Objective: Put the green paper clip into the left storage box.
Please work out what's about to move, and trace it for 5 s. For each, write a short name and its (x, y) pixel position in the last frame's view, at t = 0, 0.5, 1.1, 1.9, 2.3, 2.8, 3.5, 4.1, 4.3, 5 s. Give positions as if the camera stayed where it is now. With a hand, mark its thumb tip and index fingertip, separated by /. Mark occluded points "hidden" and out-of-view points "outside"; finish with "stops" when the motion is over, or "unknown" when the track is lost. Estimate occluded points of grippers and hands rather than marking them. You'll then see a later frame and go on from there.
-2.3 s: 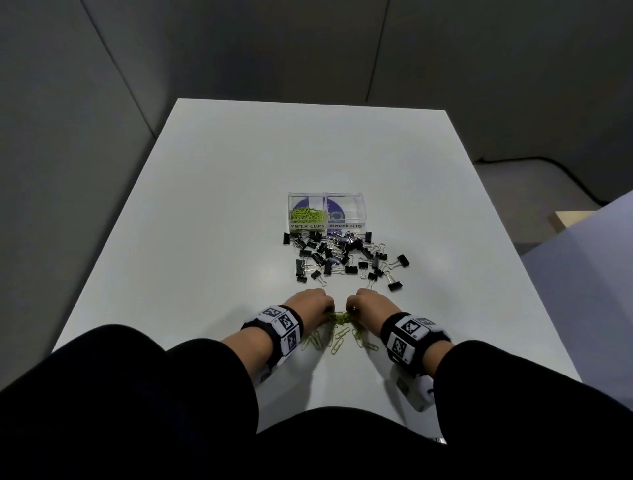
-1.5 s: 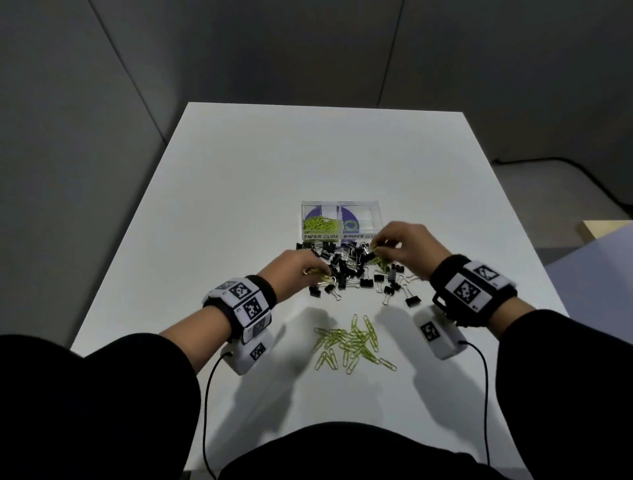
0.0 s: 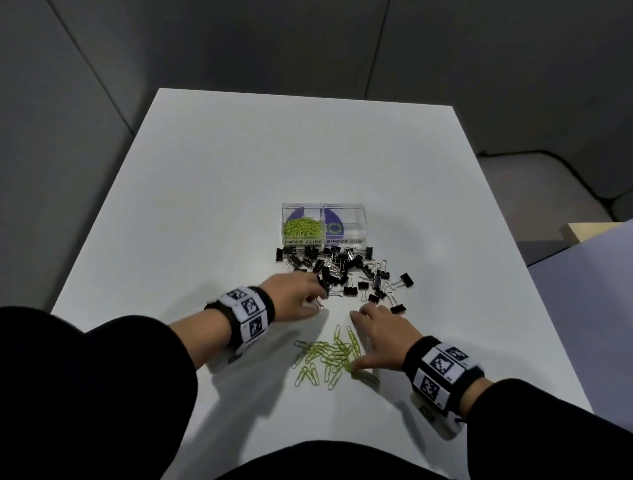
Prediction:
pile of green paper clips: (331, 356) (334, 354) (331, 354) (330, 354) (333, 349) (335, 349) (337, 350) (336, 343) (339, 345) (316, 310)
left hand: (324, 308)/(330, 293) (318, 371)/(332, 336) (313, 364)/(322, 336) (320, 397)/(326, 327) (323, 363)/(323, 338) (312, 363)/(322, 338) (328, 358)/(327, 339) (324, 339)/(319, 330) (319, 336)/(317, 329) (313, 312)/(315, 304)
right hand: (347, 364)/(352, 317) (349, 376)/(344, 342) (355, 363)/(352, 351) (328, 402)/(343, 326) (336, 371)/(337, 334) (351, 369)/(349, 341) (341, 361)/(345, 340) (350, 342)/(350, 338) (357, 342)/(352, 338) (366, 302)/(362, 301)

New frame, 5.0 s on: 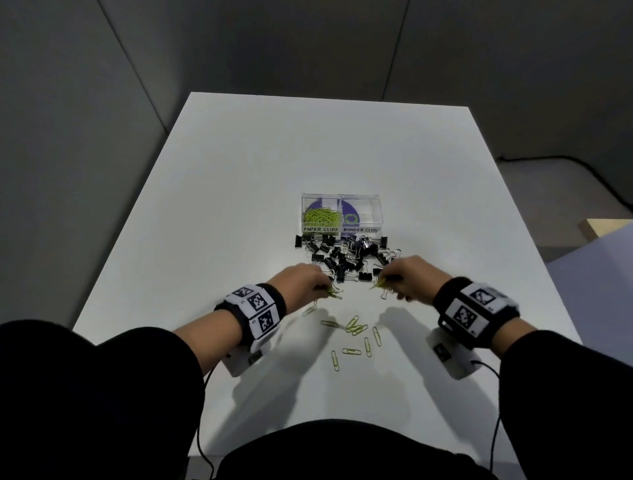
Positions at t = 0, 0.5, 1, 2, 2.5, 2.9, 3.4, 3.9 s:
pile of green paper clips: (332, 291) (320, 191) (323, 217) stops
left hand: (330, 290)/(332, 285) (308, 185)/(309, 184) (325, 200)/(327, 202) (331, 327)/(322, 303) (331, 321)/(331, 304) (321, 319)/(322, 314) (317, 318)/(322, 313) (330, 336)/(330, 333)
right hand: (381, 283)/(377, 283) (331, 193)/(327, 198) (345, 237)/(342, 238) (369, 330)/(363, 317) (371, 326)/(376, 312) (374, 318)/(374, 317) (360, 330)/(348, 320) (356, 320)/(351, 315)

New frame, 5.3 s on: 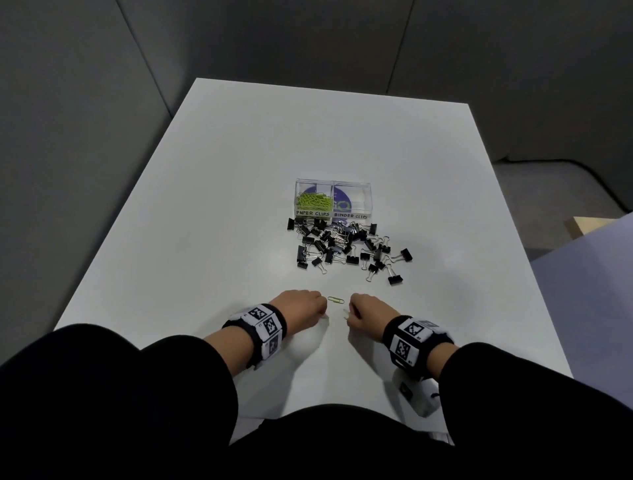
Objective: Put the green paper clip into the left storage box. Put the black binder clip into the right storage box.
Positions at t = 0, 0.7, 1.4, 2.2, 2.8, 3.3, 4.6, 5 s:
small bunch of green paper clips: (348, 315) (367, 322) (385, 330) (314, 193) hidden hidden hidden hidden
green paper clip: (335, 300) (335, 300) (341, 282) hidden hidden hidden hidden hidden
pile of black binder clips: (343, 244) (343, 244) (343, 244) (343, 244) (343, 244) (337, 245) (335, 263) (334, 262)
left hand: (321, 309)/(320, 306) (332, 281)/(321, 286) (335, 289)/(329, 288) (296, 175)/(300, 183) (325, 201)/(331, 201) (320, 255)/(320, 233) (305, 287)/(303, 247) (306, 282)/(301, 256)
right hand: (351, 316)/(357, 316) (370, 298)/(385, 297) (387, 331)/(393, 330) (315, 193)/(309, 186) (388, 231)/(398, 219) (354, 266)/(355, 241) (360, 288)/(369, 254) (356, 288)/(366, 265)

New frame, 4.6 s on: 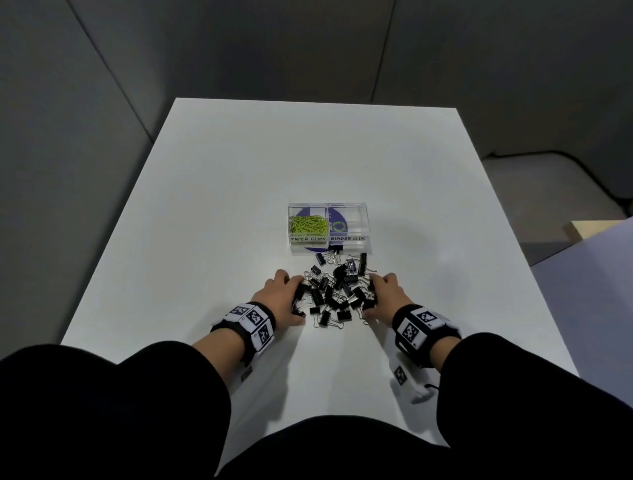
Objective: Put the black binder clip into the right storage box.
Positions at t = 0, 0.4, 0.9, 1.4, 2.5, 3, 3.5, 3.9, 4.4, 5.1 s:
pile of black binder clips: (335, 290) (334, 290) (335, 289) (336, 289) (336, 289) (336, 289) (336, 289) (336, 289) (337, 297) (342, 303)
handful of black binder clips: hidden hidden (300, 295) (300, 285) (299, 302) (299, 299) (316, 207) (350, 209) (344, 225) (344, 225)
handful of black binder clips: hidden hidden (370, 292) (373, 278) (369, 297) (373, 302) (353, 215) (354, 228) stops
left hand: (306, 320)/(301, 276) (307, 314)/(300, 286) (306, 307)/(296, 292) (305, 293)/(299, 290) (305, 312)/(297, 297) (305, 305)/(302, 296) (318, 211)/(318, 200) (344, 212)/(351, 202) (348, 254)/(358, 247) (332, 305)/(340, 273)
right hand: (363, 316)/(370, 277) (360, 316)/(367, 290) (364, 304)/(369, 293) (378, 281)/(372, 284) (360, 303)/(374, 303) (372, 308)/(375, 301) (347, 218)/(349, 209) (367, 252)/(366, 249) (359, 285)/(356, 253) (369, 293)/(355, 267)

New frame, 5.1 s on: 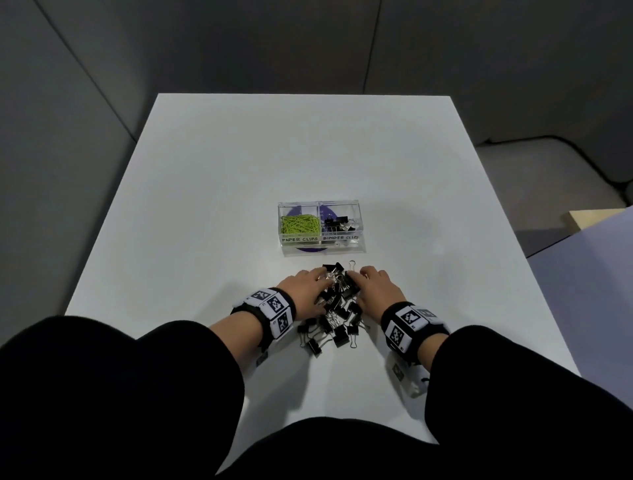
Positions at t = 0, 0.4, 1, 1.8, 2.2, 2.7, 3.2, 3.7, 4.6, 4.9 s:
handful of black binder clips: hidden hidden hidden (318, 289) (306, 282) (315, 220) (344, 218) (335, 224) stops
handful of black binder clips: hidden hidden hidden (352, 299) (368, 282) (350, 215) (348, 225) stops
left hand: (326, 307)/(333, 274) (311, 323)/(316, 278) (317, 318)/(325, 283) (316, 298)/(319, 282) (301, 289)/(309, 280) (307, 223)/(317, 219) (345, 221)/(353, 209) (324, 271)/(340, 250) (316, 292)/(310, 278) (318, 290)/(317, 278)
right hand: (363, 294)/(348, 267) (345, 328)/(347, 278) (342, 314)/(345, 286) (348, 308)/(354, 301) (364, 287)/(357, 282) (349, 214)/(341, 205) (359, 266)/(350, 257) (351, 278)/(344, 263) (369, 285)/(362, 286) (340, 302)/(346, 282)

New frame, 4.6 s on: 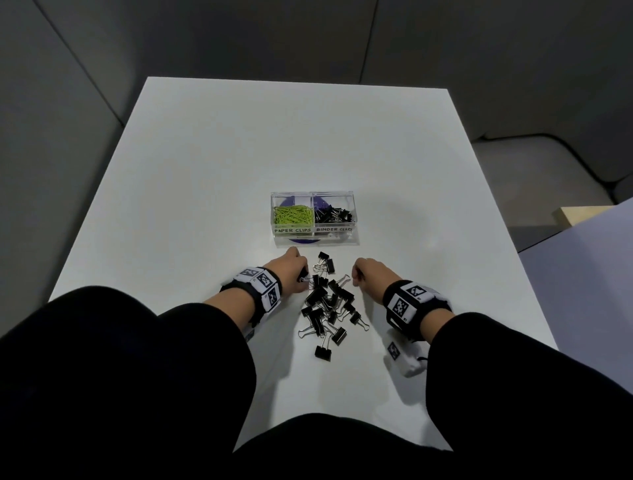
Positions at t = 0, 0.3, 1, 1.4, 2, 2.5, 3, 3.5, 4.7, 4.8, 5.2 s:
handful of black binder clips: (303, 275) (311, 274) (311, 264) (309, 257) (288, 276) (273, 315) (276, 306) (290, 253) (330, 212) stops
handful of black binder clips: hidden (338, 283) (350, 278) (359, 289) (357, 297) (369, 322) (369, 319) (361, 248) (340, 211) stops
left hand: (309, 284)/(303, 270) (311, 282)/(310, 269) (312, 263)/(307, 262) (311, 254)/(307, 266) (285, 276)/(293, 273) (280, 328)/(271, 308) (272, 314)/(275, 307) (285, 253)/(298, 237) (317, 261)/(323, 253) (316, 282)/(318, 265) (320, 299)/(317, 273)
right hand: (363, 277)/(355, 279) (333, 294)/(340, 274) (350, 278)/(347, 276) (355, 297)/(359, 293) (351, 300)/(362, 297) (361, 316)/(378, 318) (366, 328)/(373, 318) (354, 258)/(358, 249) (336, 275)/(315, 249) (334, 278)/(317, 259) (337, 293)/(320, 265)

